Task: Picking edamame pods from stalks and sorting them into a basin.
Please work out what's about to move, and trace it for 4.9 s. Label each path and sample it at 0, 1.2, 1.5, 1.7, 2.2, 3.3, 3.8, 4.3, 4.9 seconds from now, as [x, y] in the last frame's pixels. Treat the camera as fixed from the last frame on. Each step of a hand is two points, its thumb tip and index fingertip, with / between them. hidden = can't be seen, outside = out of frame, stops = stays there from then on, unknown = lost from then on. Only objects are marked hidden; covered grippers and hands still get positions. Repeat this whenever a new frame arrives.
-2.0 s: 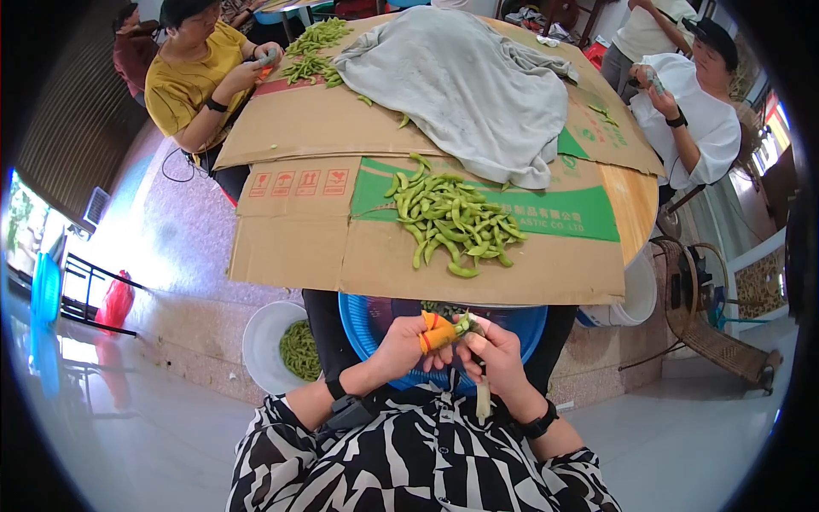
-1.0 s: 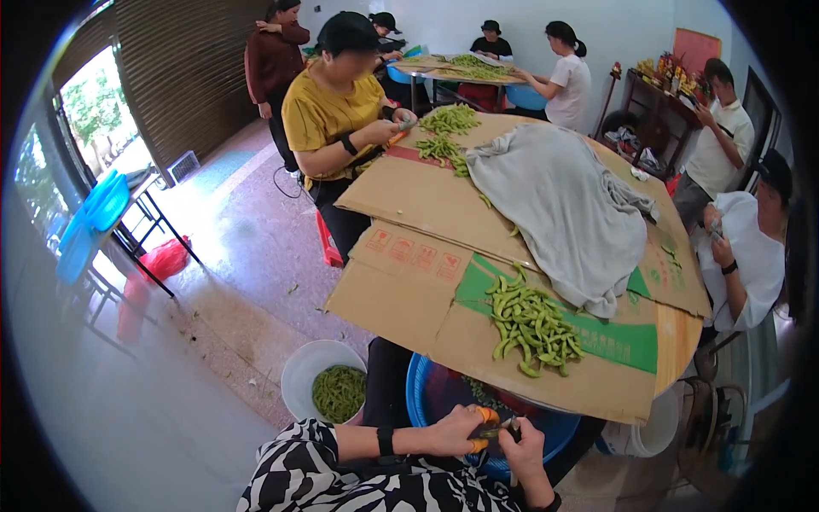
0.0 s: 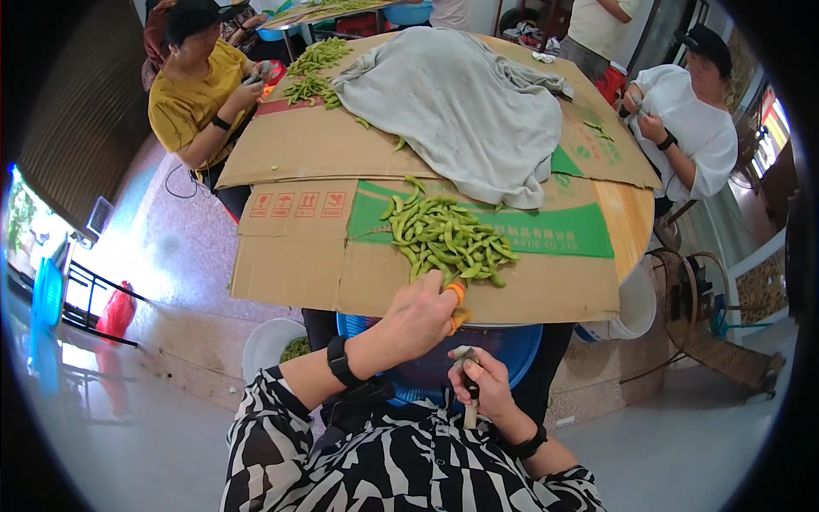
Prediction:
small knife with a pale handle: [471, 392] [467, 395] [474, 397] [476, 402] [472, 397] [470, 354] [481, 357] [479, 380] [468, 383]
green edamame pod: [457, 283] [451, 346] [453, 351] [451, 351] [451, 346] [449, 354] hidden hidden hidden
green edamame pod: [413, 270] [413, 270] [413, 270] [413, 270] [413, 270] [413, 270] [413, 270] [410, 265] [447, 336]
left hand: [447, 311]/[450, 300] [437, 349]/[445, 343] [440, 349]/[449, 349] [442, 361]/[446, 345] [446, 353]/[449, 343] [439, 365]/[436, 356] [348, 344]/[358, 334] [402, 290]/[402, 282] [439, 341]/[436, 323]
right hand: [468, 364]/[452, 355] [460, 365]/[445, 339] [466, 365]/[446, 346] [465, 362]/[447, 342] [462, 361]/[445, 336] [452, 363]/[457, 350] [465, 360]/[461, 353] [468, 355]/[455, 333] [457, 355]/[442, 324]

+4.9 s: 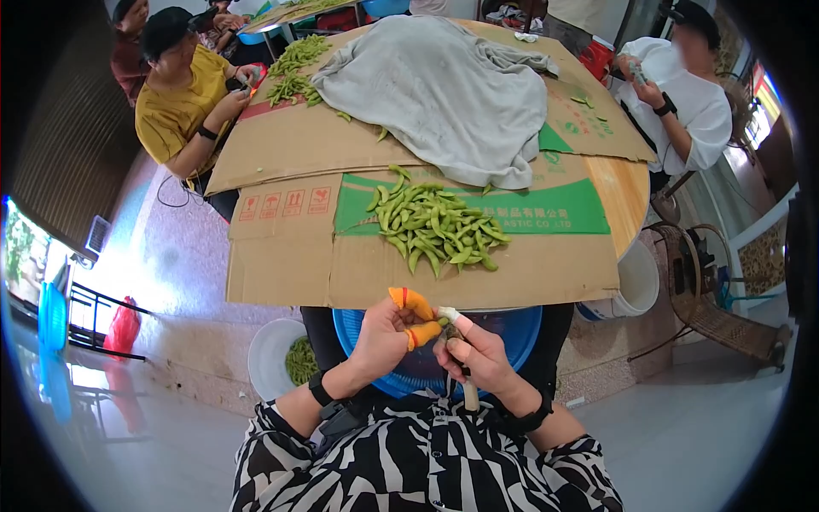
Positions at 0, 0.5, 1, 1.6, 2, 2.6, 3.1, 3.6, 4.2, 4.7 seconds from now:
small knife with a pale handle: [466, 371] [471, 376] [473, 384] [468, 373] [475, 343] [458, 346] [481, 365] [483, 358] [468, 369] [475, 381]
green edamame pod: [442, 324] [446, 337] [446, 331] [446, 325] [441, 333] [414, 355] hidden hidden hidden hidden
green edamame pod: hidden hidden hidden hidden hidden hidden hidden [462, 286] [450, 311] [453, 328]
left hand: [433, 329]/[429, 312] [433, 331]/[431, 315] [426, 348]/[434, 329] [436, 325]/[442, 314] [426, 339]/[433, 324] [404, 361]/[410, 349] [441, 292]/[443, 270] [452, 292]/[448, 281] [443, 319]/[449, 311] [438, 327]/[449, 319]
right hand: [453, 343]/[436, 312] [454, 348]/[434, 326] [458, 342]/[437, 321] [456, 337]/[442, 313] [452, 342]/[456, 321] [440, 356]/[443, 348] [460, 354]/[452, 340] [482, 318]/[466, 292] [464, 329]/[443, 300] [468, 334]/[441, 318]

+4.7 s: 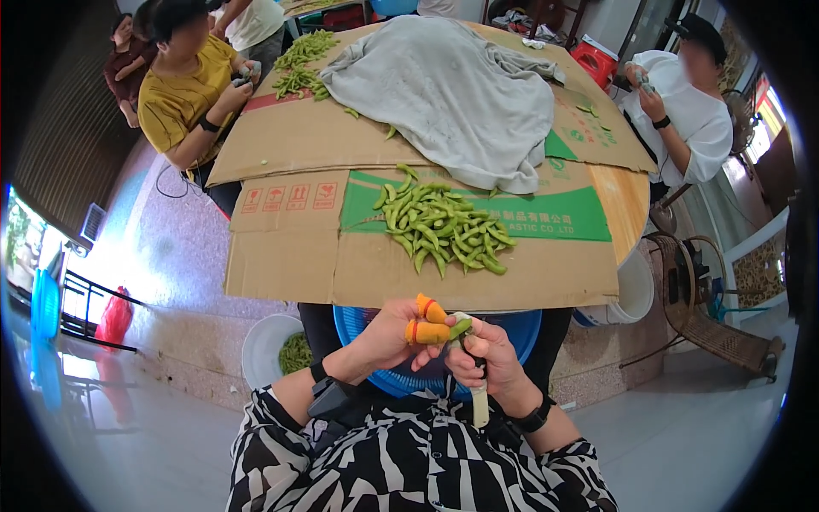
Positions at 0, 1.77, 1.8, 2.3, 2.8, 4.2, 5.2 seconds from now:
small knife with a pale handle: [479, 381] [452, 338] [452, 338] [462, 349] [464, 349] [507, 350] [478, 369]
green edamame pod: [458, 329] [441, 339] [438, 337] hidden hidden hidden hidden
green edamame pod: [494, 266] [494, 266] [494, 266] [494, 266] [494, 266] [499, 250] [463, 319]
left hand: [443, 327]/[454, 320] [434, 356]/[437, 359] [432, 354]/[437, 356] [323, 356]/[324, 338] [431, 317]/[430, 287] [487, 284]/[492, 273] [455, 321]/[462, 314]
right hand: [472, 335]/[446, 318] [443, 348]/[444, 325] [445, 345]/[446, 324] [447, 357]/[450, 344] [438, 347]/[450, 330] [506, 320]/[496, 311] [475, 337]/[457, 305]

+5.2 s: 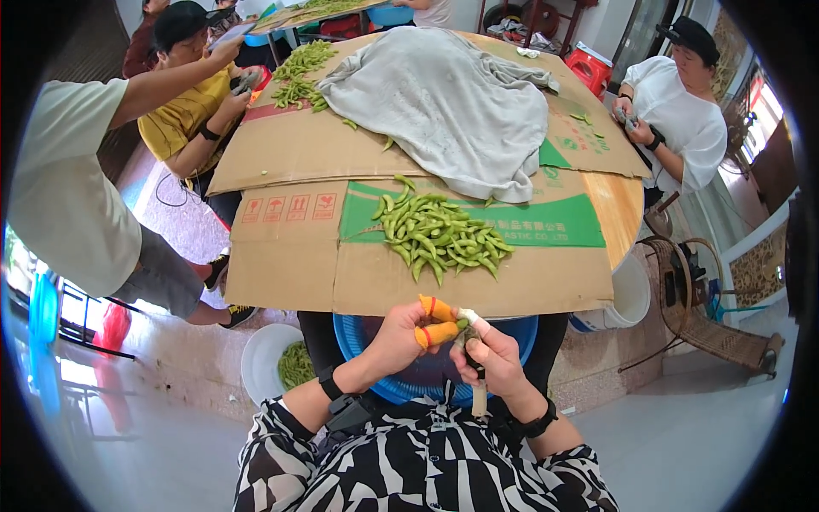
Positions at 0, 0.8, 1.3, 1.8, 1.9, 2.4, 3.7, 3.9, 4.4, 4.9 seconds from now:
small knife with a pale handle: [476, 374] [481, 384] [470, 381] [488, 336] [484, 346] [459, 349] [483, 354] [479, 358] [477, 363] [482, 376]
green edamame pod: [461, 325] [462, 334] [456, 333] [448, 334] [443, 331] [430, 346] hidden hidden hidden hidden
green edamame pod: hidden hidden hidden hidden hidden hidden [464, 298] [465, 305] [461, 317] [464, 320]
left hand: [453, 327]/[459, 321] [442, 347]/[454, 329] [442, 331]/[446, 324] [438, 343]/[437, 327] [436, 342]/[431, 325] [416, 358]/[419, 343] [453, 296]/[456, 289] [455, 307]/[460, 297] [446, 312]/[452, 307] [445, 333]/[458, 311]
right hand: [472, 343]/[454, 312] [473, 345]/[451, 323] [462, 344]/[446, 319] [466, 338]/[472, 322] [462, 342]/[468, 327] [444, 359]/[444, 348] [479, 317]/[466, 285] [474, 327]/[460, 292] [469, 333]/[451, 306] [476, 331]/[453, 309]

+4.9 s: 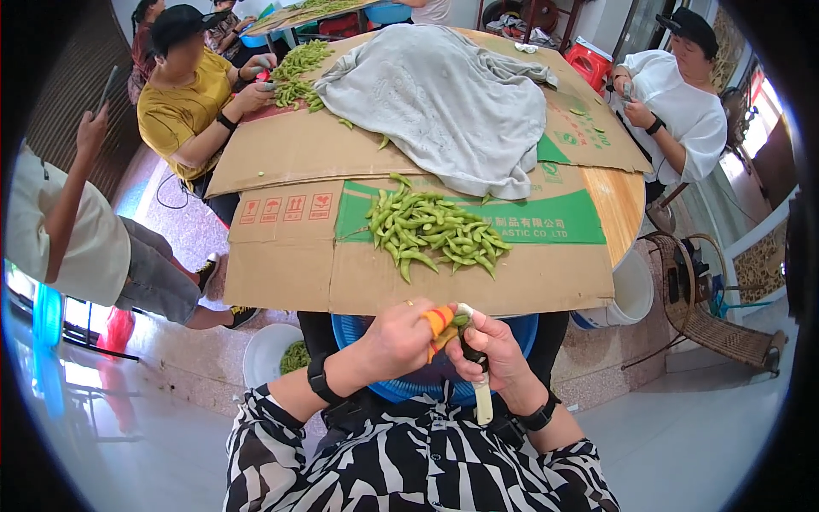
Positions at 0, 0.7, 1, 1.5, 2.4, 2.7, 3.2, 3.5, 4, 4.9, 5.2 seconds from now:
small knife with a pale handle: [479, 376] [467, 369] [478, 352] [469, 348] [463, 344] [447, 355] [440, 356] [446, 355] [466, 349] [467, 369] [468, 374]
green edamame pod: [459, 320] [452, 317] [456, 327] [439, 336] [420, 344] [426, 353] [420, 357] [409, 370] hidden hidden hidden
left hand: [441, 332]/[454, 311] [437, 308]/[447, 308] [445, 333]/[454, 327] [432, 351]/[437, 328] [409, 365]/[408, 345] [416, 373]/[419, 351] [410, 373]/[412, 353] [385, 384]/[392, 369] [429, 279]/[427, 271] [439, 325]/[446, 314] [435, 329]/[440, 318]
right hand: [472, 331]/[449, 309] [460, 331]/[445, 306] [461, 331]/[459, 320] [450, 348]/[451, 333] [440, 350]/[442, 334] [430, 361]/[433, 343] [423, 366]/[429, 346] [434, 364]/[437, 348] [452, 350]/[446, 339] [461, 339]/[443, 308] [457, 340]/[438, 315]

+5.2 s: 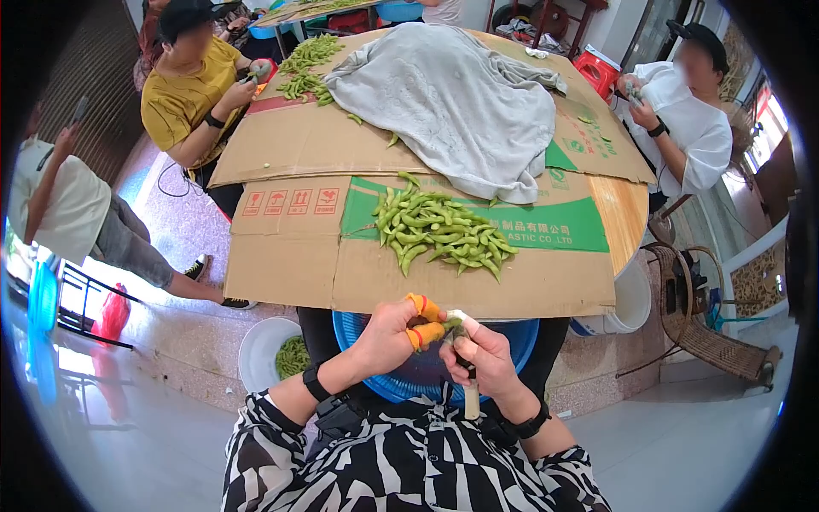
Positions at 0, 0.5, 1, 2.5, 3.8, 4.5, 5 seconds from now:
small knife with a pale handle: [468, 376] [476, 383] [475, 388] [487, 387] [476, 384] [473, 353] [467, 356]
green edamame pod: [452, 324] [456, 339] [451, 329] [464, 342] [451, 345] [456, 349] hidden
left hand: [437, 330]/[441, 319] [436, 335]/[446, 330] [437, 343]/[441, 326] [455, 345]/[465, 326] [445, 340]/[448, 340] [448, 358]/[448, 357] [356, 331]/[348, 316]
right hand: [459, 342]/[441, 316] [470, 350]/[444, 337] [468, 337]/[443, 322] [467, 358]/[460, 335] [458, 361]/[447, 334] [458, 357]/[460, 344] [452, 362]/[453, 350]

